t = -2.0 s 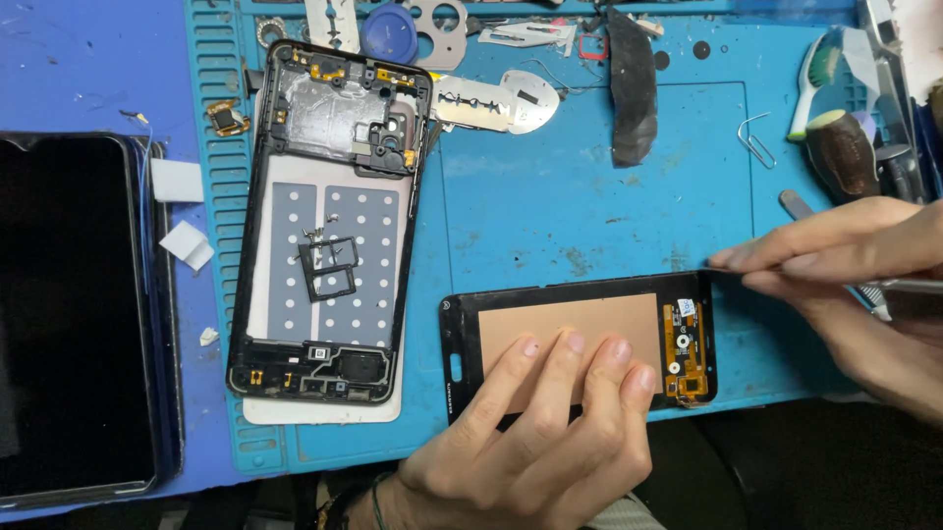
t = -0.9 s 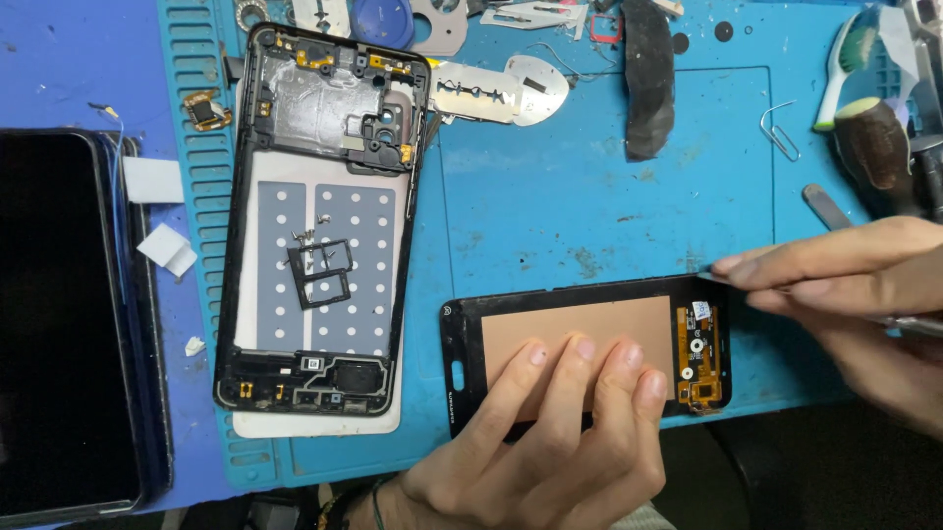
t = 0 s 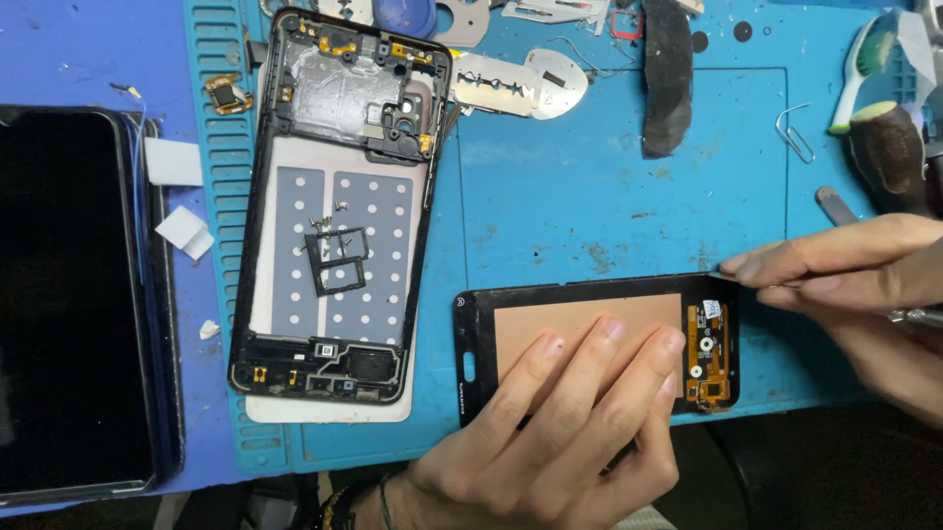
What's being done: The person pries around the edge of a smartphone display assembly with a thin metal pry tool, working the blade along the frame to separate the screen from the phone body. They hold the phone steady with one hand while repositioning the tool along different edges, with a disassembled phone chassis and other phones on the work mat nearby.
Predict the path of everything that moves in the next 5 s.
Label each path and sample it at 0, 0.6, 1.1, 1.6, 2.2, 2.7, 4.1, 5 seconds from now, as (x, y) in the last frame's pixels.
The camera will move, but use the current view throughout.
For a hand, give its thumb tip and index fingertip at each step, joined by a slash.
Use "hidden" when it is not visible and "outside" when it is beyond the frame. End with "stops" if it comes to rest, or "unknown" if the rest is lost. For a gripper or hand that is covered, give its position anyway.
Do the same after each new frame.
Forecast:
phone display assembly with copper-colored back: (597, 350) (602, 354) (616, 378) (616, 375) (598, 374) (591, 372) (588, 380) (582, 391)
thin metal scalpel-style pry tool: (869, 306) (859, 294) (828, 299) (849, 297) (812, 310) (792, 297) (785, 298) (751, 304)
left hand: (646, 380)/(643, 391) (651, 391)/(645, 392) (669, 408)/(667, 424) (669, 410)/(662, 425) (655, 405)/(649, 419) (641, 408)/(637, 416) (641, 407)/(620, 423) (629, 412)/(615, 436)
right hand: (777, 296)/(772, 305) (775, 289)/(779, 299) (754, 300)/(775, 304) (748, 292)/(778, 298) (718, 307)/(767, 295) (701, 299)/(729, 309) (717, 295)/(729, 288) (656, 302)/(682, 304)

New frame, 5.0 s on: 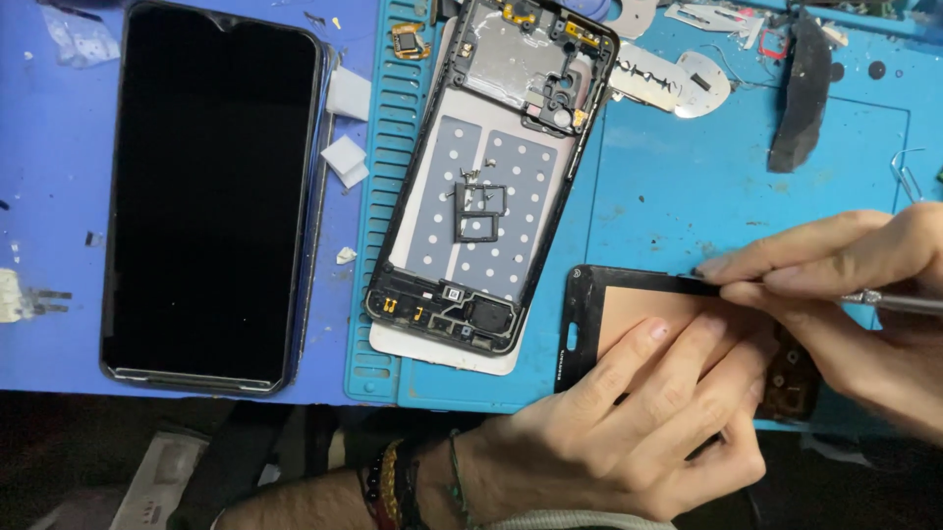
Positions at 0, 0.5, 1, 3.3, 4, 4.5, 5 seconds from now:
phone display assembly with copper-colored back: (690, 346) (686, 346) (689, 348) (851, 401) outside outside (910, 345)
thin metal scalpel-style pry tool: (847, 296) (826, 298) (786, 291) hidden outside outside outside
left hand: (733, 370)/(724, 385) (725, 373)/(720, 386) (706, 372)/(714, 392) (784, 427)/(827, 315) outside outside/(868, 302) (862, 460)/(928, 443)
right hand: (746, 289)/(777, 290) (733, 292)/(742, 311) (705, 286)/(747, 282) unknown

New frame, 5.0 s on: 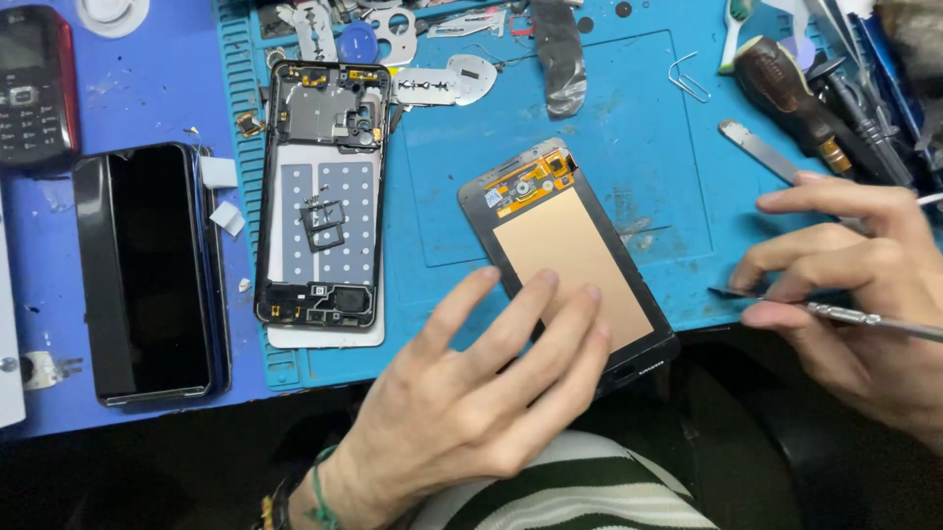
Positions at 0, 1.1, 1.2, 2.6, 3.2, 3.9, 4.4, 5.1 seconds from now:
phone display assembly with copper-colored back: (567, 265) (569, 256) (569, 249) (540, 285) (543, 286) (537, 283) stops
thin metal scalpel-style pry tool: (840, 314) (876, 274) (876, 272) (728, 236) (713, 232) (713, 229) (706, 218) (724, 224)
left hand: (568, 360)/(591, 333) (647, 290)/(647, 232) (645, 297)/(633, 193) (561, 305)/(563, 291) (567, 305)/(560, 304) (557, 302)/(552, 305) stops
right hand: (749, 311)/(789, 292) (895, 280)/(859, 262) (891, 278)/(852, 259) (694, 248)/(697, 229) (689, 246)/(682, 231) (684, 236)/(676, 231) (669, 232)/(676, 215) (693, 230)/(696, 209)

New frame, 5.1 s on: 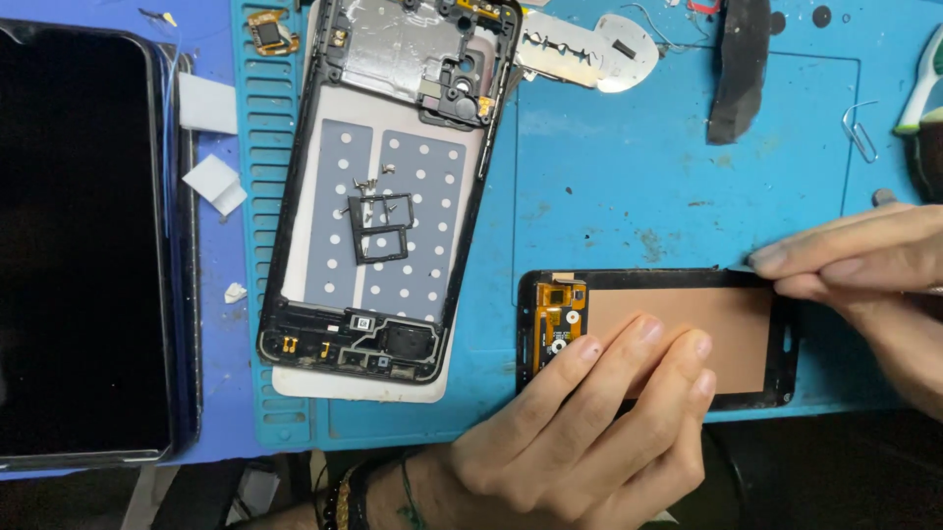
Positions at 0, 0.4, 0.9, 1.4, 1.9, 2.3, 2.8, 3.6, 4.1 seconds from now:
phone display assembly with copper-colored back: (659, 340) (657, 344) (663, 350) (666, 351) (660, 347) (649, 343) (657, 360) (667, 368) (772, 369)
thin metal scalpel-style pry tool: (869, 287) (866, 265) (889, 277) (922, 300) (861, 287) (858, 293) (827, 304) hidden hidden
left hand: (686, 380)/(692, 385) (683, 387)/(692, 386) (689, 383)/(700, 385) (692, 383)/(702, 389) (686, 377)/(697, 382) (681, 381)/(690, 383) (691, 395)/(693, 393) (697, 414)/(696, 416) outside
right hand: (812, 278)/(838, 258) (780, 277)/(792, 280) (809, 277)/(842, 269) (839, 270)/(811, 272) (776, 280)/(798, 279) (770, 288)/(777, 291) (742, 290)/(764, 296) unknown

